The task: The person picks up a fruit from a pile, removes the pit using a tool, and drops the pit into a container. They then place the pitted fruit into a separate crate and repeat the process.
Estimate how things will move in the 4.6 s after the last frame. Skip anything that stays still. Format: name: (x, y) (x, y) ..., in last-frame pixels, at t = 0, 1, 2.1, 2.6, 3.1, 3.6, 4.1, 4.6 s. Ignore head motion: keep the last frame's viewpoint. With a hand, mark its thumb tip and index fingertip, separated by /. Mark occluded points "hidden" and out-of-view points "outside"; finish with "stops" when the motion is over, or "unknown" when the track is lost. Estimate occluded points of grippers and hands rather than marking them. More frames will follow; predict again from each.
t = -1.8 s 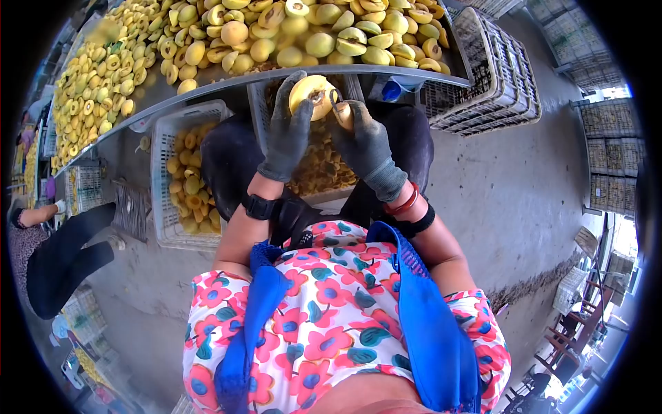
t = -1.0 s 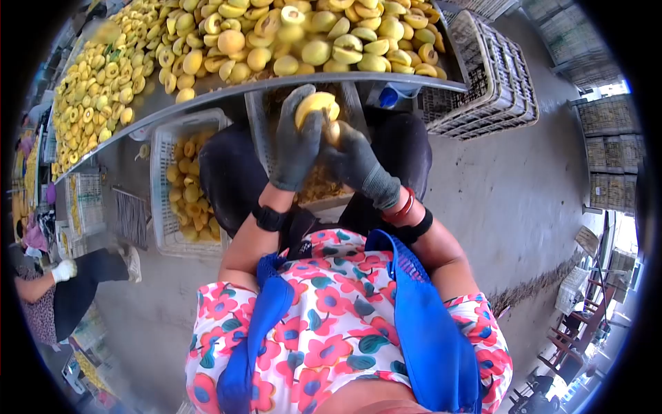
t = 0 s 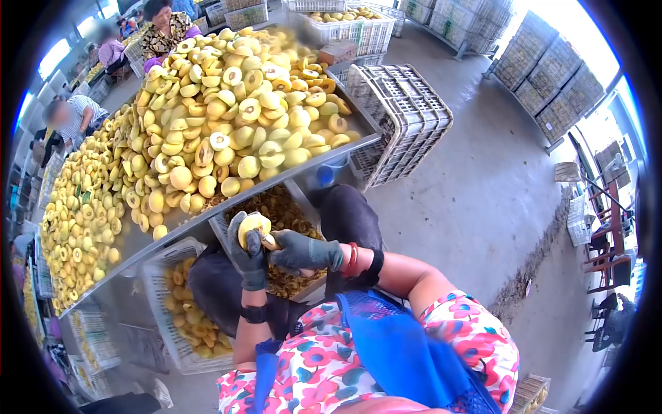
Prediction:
wooden-handled pitting tool: (269, 242) (266, 240) (266, 251) (270, 251) (272, 251) (250, 238) (256, 244) (261, 260)
yellow peach half: (254, 230) (255, 225) (180, 263) hidden hidden hidden hidden hidden
yellow peach half: hidden hidden hidden hidden hidden (214, 228) (237, 235) (248, 240)
left hand: (251, 231)/(242, 215) (252, 230)/(244, 210) (170, 270)/(170, 256) (169, 300)/(157, 301) (192, 199)/(180, 194) (206, 235)/(208, 215) (231, 238)/(231, 221) (236, 242)/(244, 225)
right hand: (272, 257)/(267, 252) (270, 261)/(268, 260) (263, 261)/(268, 263) (269, 264)/(271, 255) (271, 263)/(274, 250) (249, 252)/(247, 235) (254, 258)/(257, 243) (261, 274)/(264, 274)

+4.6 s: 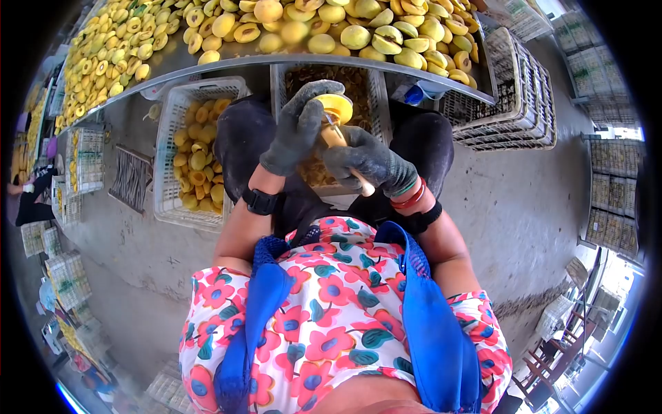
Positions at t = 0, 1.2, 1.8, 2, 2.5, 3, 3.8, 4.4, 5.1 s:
wooden-handled pitting tool: (335, 140) (343, 132) (367, 93) (371, 91) (343, 114) (335, 118) (335, 139) (335, 133) (345, 126)
yellow peach half: (294, 32) (295, 27) (337, 81) (327, 91) (323, 90) (324, 92) (187, 126) hidden hidden
left hand: (319, 101)/(336, 89) (299, 35)/(288, 22) (334, 93)/(334, 68) (322, 92)/(319, 75) (317, 91)/(311, 75) (322, 95)/(316, 76) (188, 125)/(176, 120) (284, 47)/(288, 38) (300, 51)/(291, 41)
right hand: (326, 156)/(327, 158) (336, 145)/(344, 133) (343, 96)/(349, 90) (349, 99)/(361, 89) (334, 127)/(338, 115) (324, 132)/(322, 131) (326, 155)/(326, 153) (327, 146)/(331, 143) (336, 138)/(339, 135)

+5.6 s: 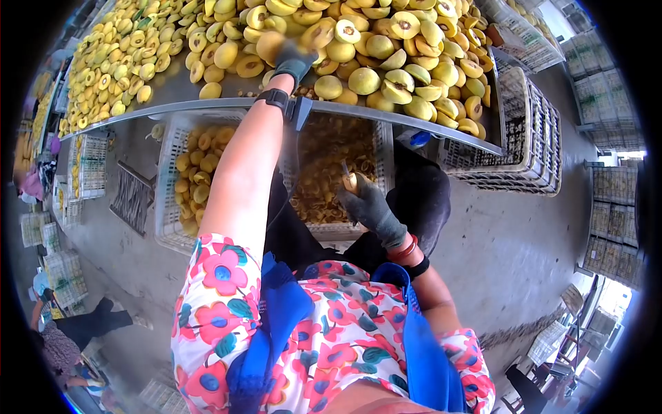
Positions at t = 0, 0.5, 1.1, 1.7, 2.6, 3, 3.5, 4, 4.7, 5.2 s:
wooden-handled pitting tool: (350, 181) (356, 163) (357, 172) (354, 172) (339, 201) (331, 205) (336, 191) (346, 185) (365, 172) (363, 176)
yellow peach half: hidden (316, 97) (344, 151) (342, 154) (334, 169) (326, 173) (213, 156) hidden hidden hidden
large blemished peach half: hidden (325, 69) (325, 69) (325, 69) (325, 69) (325, 69) (325, 69) (329, 80) (335, 97) (340, 150)
left hand: (318, 52)/(298, 47) (321, 102)/(311, 81) (341, 158)/(334, 129) (345, 165)/(332, 135) (329, 172)/(335, 149) (320, 173)/(332, 153) (200, 153)/(198, 139) (290, 59)/(274, 61) (336, 103)/(337, 86) (336, 160)/(333, 133)
right hand: (340, 193)/(344, 191) (341, 178)/(347, 167) (342, 186)/(349, 173) (336, 186)/(340, 175) (331, 216)/(336, 223) (326, 221)/(336, 229) (325, 205)/(329, 194) (337, 193)/(338, 193) (352, 184)/(357, 176) (350, 187)/(360, 178)

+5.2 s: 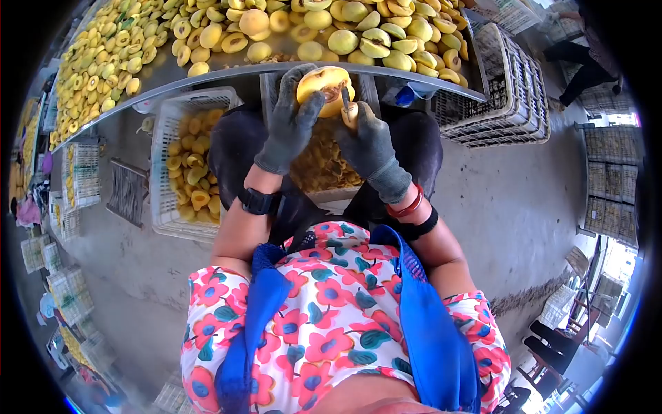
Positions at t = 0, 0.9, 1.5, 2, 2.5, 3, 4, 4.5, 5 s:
wooden-handled pitting tool: (350, 112) (330, 134) (330, 136) (342, 114) (338, 119) (339, 119) (343, 130) (337, 150) (340, 152)
large blemished peach half: (325, 90) (320, 103) (323, 103) (305, 100) (305, 110) (311, 120) (316, 129) (320, 140) (323, 139)
left hand: (322, 93)/(317, 72) (316, 107)/(310, 82) (305, 97)/(314, 82) (303, 112)/(297, 84) (287, 103)/(308, 93) (307, 119)/(320, 99) (324, 144)/(324, 103) (329, 156)/(336, 119) (325, 153)/(342, 122)
right hand: (338, 124)/(347, 114) (320, 151)/(323, 158) (322, 154)/(327, 162) (332, 130)/(330, 113) (331, 134)/(342, 118) (343, 127)/(346, 118) (337, 149)/(332, 144) (336, 168)/(332, 168) (340, 173)/(334, 171)

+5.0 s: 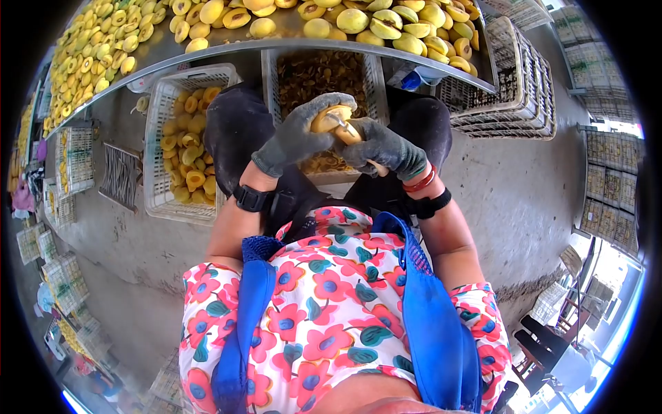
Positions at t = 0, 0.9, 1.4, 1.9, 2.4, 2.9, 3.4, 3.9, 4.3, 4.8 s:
wooden-handled pitting tool: (348, 134) (367, 100) (365, 89) (358, 87) (350, 100) (329, 80) (336, 97) (326, 101) (320, 114) (315, 129)
large blemished peach half: (330, 119) (310, 105) (266, 109) hidden hidden hidden hidden hidden hidden hidden
yellow peach half: hidden hidden hidden hidden hidden (276, 47) (311, 73) (310, 80) (313, 84) (236, 76)
left hand: (330, 134)/(350, 102) (323, 120)/(317, 79) (275, 119)/(259, 86) (192, 81)/(176, 72) (246, 15)/(225, 23) (273, 41)/(274, 31) (315, 76)/(307, 52) (308, 83)/(305, 63) (310, 85)/(310, 65) (233, 78)/(225, 67)
right hand: (346, 157)/(340, 153) (344, 111)/(346, 95) (339, 98)/(346, 87) (345, 94)/(356, 80) (339, 107)/(347, 96) (318, 92)/(327, 80) (322, 115)/(330, 105) (314, 120)/(321, 109) (308, 132)/(307, 134) (305, 152)/(303, 145)

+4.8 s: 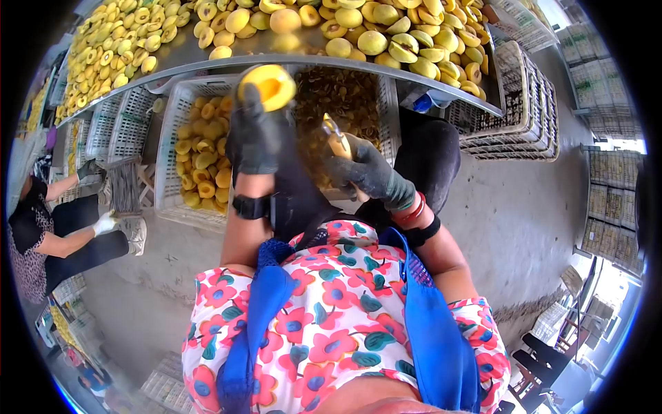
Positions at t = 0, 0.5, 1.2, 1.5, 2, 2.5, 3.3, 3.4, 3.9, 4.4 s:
wooden-handled pitting tool: (339, 145) (340, 131) (358, 119) (374, 106) (396, 104) (382, 115) (357, 120) (356, 121) (351, 127) (352, 137)
yellow peach half: hidden hidden (323, 28) (342, 59) (348, 102) (341, 99) (346, 95) (344, 96) (345, 100) (349, 104)
left hand: (265, 90)/(256, 78) (273, 40)/(254, 25) (309, 33)/(319, 22) (328, 74)/(339, 55) (348, 100)/(341, 79) (345, 102)/(336, 82) (345, 103)/(334, 76) (343, 102)/(333, 76) (343, 104)/(335, 79) (338, 104)/(347, 86)
right hand: (329, 166)/(327, 160) (331, 144)/(333, 143) (347, 132)/(348, 130) (360, 112)/(353, 111) (368, 110)/(382, 100) (358, 121)/(376, 105) (346, 131)/(343, 123) (344, 135)/(341, 129) (343, 137)/(342, 134) (344, 154)/(341, 157)

